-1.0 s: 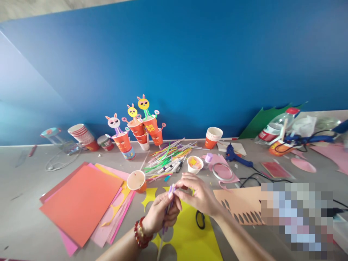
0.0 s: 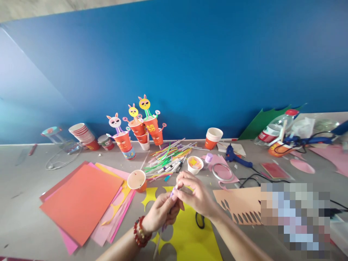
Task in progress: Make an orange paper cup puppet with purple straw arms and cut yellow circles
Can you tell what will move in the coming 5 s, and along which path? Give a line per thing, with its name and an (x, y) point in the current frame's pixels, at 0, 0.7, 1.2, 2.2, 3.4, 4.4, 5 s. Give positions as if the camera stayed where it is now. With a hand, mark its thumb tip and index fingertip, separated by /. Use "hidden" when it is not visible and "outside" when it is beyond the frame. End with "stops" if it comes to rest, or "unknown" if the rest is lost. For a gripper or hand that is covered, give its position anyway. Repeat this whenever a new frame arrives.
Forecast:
purple and white straw bundle: (170, 205) (171, 203) (175, 209) (181, 224) (182, 223) (178, 217) (170, 198)
clear tape roll: hidden hidden (193, 209) (190, 210) (182, 196) (180, 200) (180, 203)
left hand: (175, 194)/(181, 208) (176, 194)/(181, 207) (180, 206)/(183, 223) (188, 229)/(192, 240) (189, 225)/(188, 248) (186, 207)/(185, 231) (174, 191)/(173, 204)
right hand: (176, 189)/(180, 194) (179, 185)/(179, 189) (187, 198)/(181, 196) (194, 202)/(185, 201) (186, 192)/(176, 191) (182, 196)/(171, 200) (183, 216)/(180, 202)

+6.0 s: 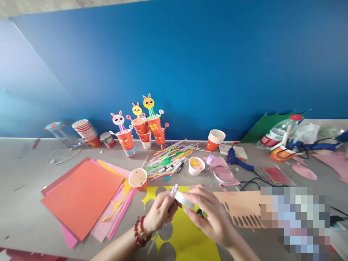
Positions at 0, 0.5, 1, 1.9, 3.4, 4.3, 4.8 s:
purple and white straw bundle: (170, 199) (170, 203) (166, 204) (167, 205) (168, 206) stops
clear tape roll: (184, 200) (185, 202) (186, 198) (186, 193) (178, 182) stops
black-handled scissors: hidden hidden hidden hidden (204, 211) (207, 213) (211, 210)
left hand: (174, 191)/(176, 207) (174, 193)/(176, 213) (170, 189)/(175, 207) (173, 189)/(174, 194) (169, 182)/(171, 182) (169, 183)/(171, 183) (168, 185)/(171, 181)
right hand: (188, 208)/(180, 195) (190, 210)/(180, 199) (193, 205)/(181, 195) (191, 201)/(178, 191) (204, 216)/(209, 214) (214, 220)/(216, 223) (215, 218)/(217, 219)

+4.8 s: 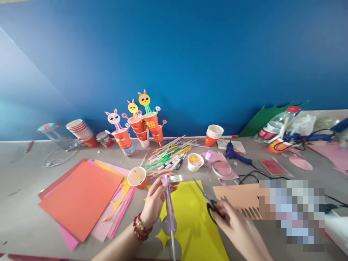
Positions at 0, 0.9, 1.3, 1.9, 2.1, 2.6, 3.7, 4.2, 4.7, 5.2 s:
purple and white straw bundle: (169, 205) (169, 207) (170, 206) (169, 209) (169, 209) (168, 209) (165, 200) (162, 191) stops
clear tape roll: (176, 178) (180, 181) (180, 180) (181, 183) (181, 183) (182, 184) (184, 184) (182, 189) stops
black-handled scissors: (210, 204) (181, 210) (179, 208) (179, 205) (179, 205) hidden (192, 190) (189, 197) (186, 201) (184, 203)
left hand: (167, 182)/(170, 178) (167, 184)/(172, 180) (166, 184)/(171, 179) (168, 184)/(174, 180) (168, 183)/(174, 180) (168, 184)/(176, 180) (162, 179)/(169, 178) (172, 186)/(169, 181) (172, 188)/(171, 185) (171, 185)/(169, 186)
right hand: (215, 212)/(217, 213) (181, 215)/(183, 220) (177, 210)/(182, 218) (178, 210)/(181, 215) (179, 211)/(181, 215) unknown

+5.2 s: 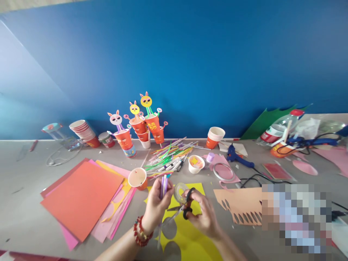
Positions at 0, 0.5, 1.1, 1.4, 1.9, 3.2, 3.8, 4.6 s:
purple and white straw bundle: (163, 194) (164, 193) (164, 200) (165, 201) (165, 203) (168, 208) (169, 211) (175, 210)
clear tape roll: (182, 192) (183, 193) (182, 191) (183, 191) (188, 183) (205, 182) stops
black-handled scissors: (184, 206) (181, 211) (186, 204) (187, 204) (195, 191) (189, 199) (190, 199) (192, 209)
left hand: (172, 187)/(170, 188) (174, 188)/(169, 188) (175, 194)/(172, 191) (173, 196)/(174, 188) (174, 198)/(173, 190) (170, 192)/(175, 194) (172, 194)/(173, 193) (179, 196)/(178, 198)
right hand: (190, 207)/(186, 196) (187, 207)/(183, 204) (190, 208)/(187, 195) (188, 207)/(187, 195) (194, 192)/(196, 185) (196, 203)/(196, 199) (196, 205)/(195, 199) (178, 186)/(182, 191)

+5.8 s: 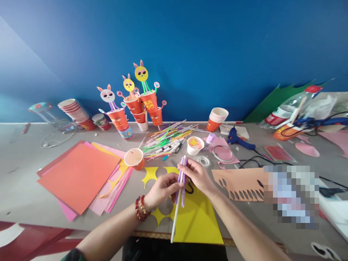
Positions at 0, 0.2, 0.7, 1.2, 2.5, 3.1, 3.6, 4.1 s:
purple and white straw bundle: (181, 186) (182, 186) (183, 185) (183, 182) (182, 180) (184, 178) (175, 167) (177, 168)
left hand: (183, 184)/(185, 184) (183, 181)/(184, 185) (180, 177)/(180, 188) (178, 174)/(182, 185) (178, 176)/(176, 183) (179, 180)/(178, 182) (175, 174)/(172, 176) (176, 178)/(176, 180)
right hand: (178, 165)/(182, 170) (178, 167)/(182, 171) (178, 167)/(182, 170) (178, 168)/(182, 170) (182, 160)/(184, 167) (185, 158)/(185, 165) (179, 173)/(179, 180) (182, 174)/(177, 177)

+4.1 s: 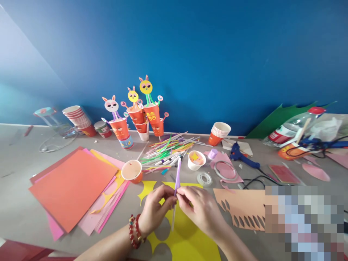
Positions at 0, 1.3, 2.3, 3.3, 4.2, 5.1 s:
purple and white straw bundle: (177, 186) (178, 189) (181, 188) (172, 185) (197, 186) (227, 180)
orange paper cup: (133, 172) (133, 172) (133, 172) (133, 172) (132, 173) (170, 189)
left hand: (175, 196)/(175, 199) (173, 200)/(176, 202) (175, 201)/(174, 200) (165, 186)/(164, 192) (132, 182)/(129, 157) (172, 203)/(171, 175)
right hand: (181, 194)/(177, 196) (186, 197)/(184, 206) (199, 187)/(201, 199) (174, 233)/(191, 238) (202, 175)/(195, 175) (245, 170)/(233, 170)

